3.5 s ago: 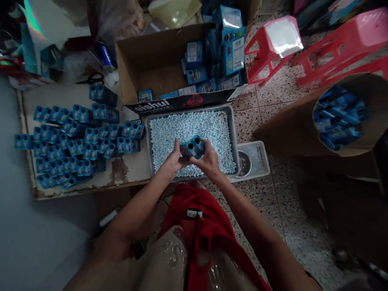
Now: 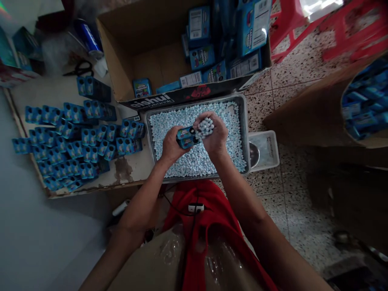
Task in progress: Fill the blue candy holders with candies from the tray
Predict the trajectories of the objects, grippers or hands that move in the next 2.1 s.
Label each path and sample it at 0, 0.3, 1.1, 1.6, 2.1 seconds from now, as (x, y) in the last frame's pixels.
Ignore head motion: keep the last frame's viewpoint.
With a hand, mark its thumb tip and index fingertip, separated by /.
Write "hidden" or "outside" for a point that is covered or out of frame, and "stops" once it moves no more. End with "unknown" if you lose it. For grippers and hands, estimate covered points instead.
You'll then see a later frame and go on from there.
pair of blue candy holders: (187, 137) (188, 138) (171, 143) (174, 143) (183, 144)
handful of pale blue candies: (206, 127) (201, 133) hidden hidden hidden
handful of pale blue candies: hidden hidden hidden (186, 140) (201, 134)
left hand: (190, 146)/(186, 130) (194, 145)/(186, 130) (171, 150)/(169, 135) (173, 150)/(174, 137) (186, 152)/(182, 135)
right hand: (212, 113)/(202, 120) (205, 119)/(195, 133) (192, 145)/(208, 138) (198, 131)/(190, 135) (217, 124)/(204, 122)

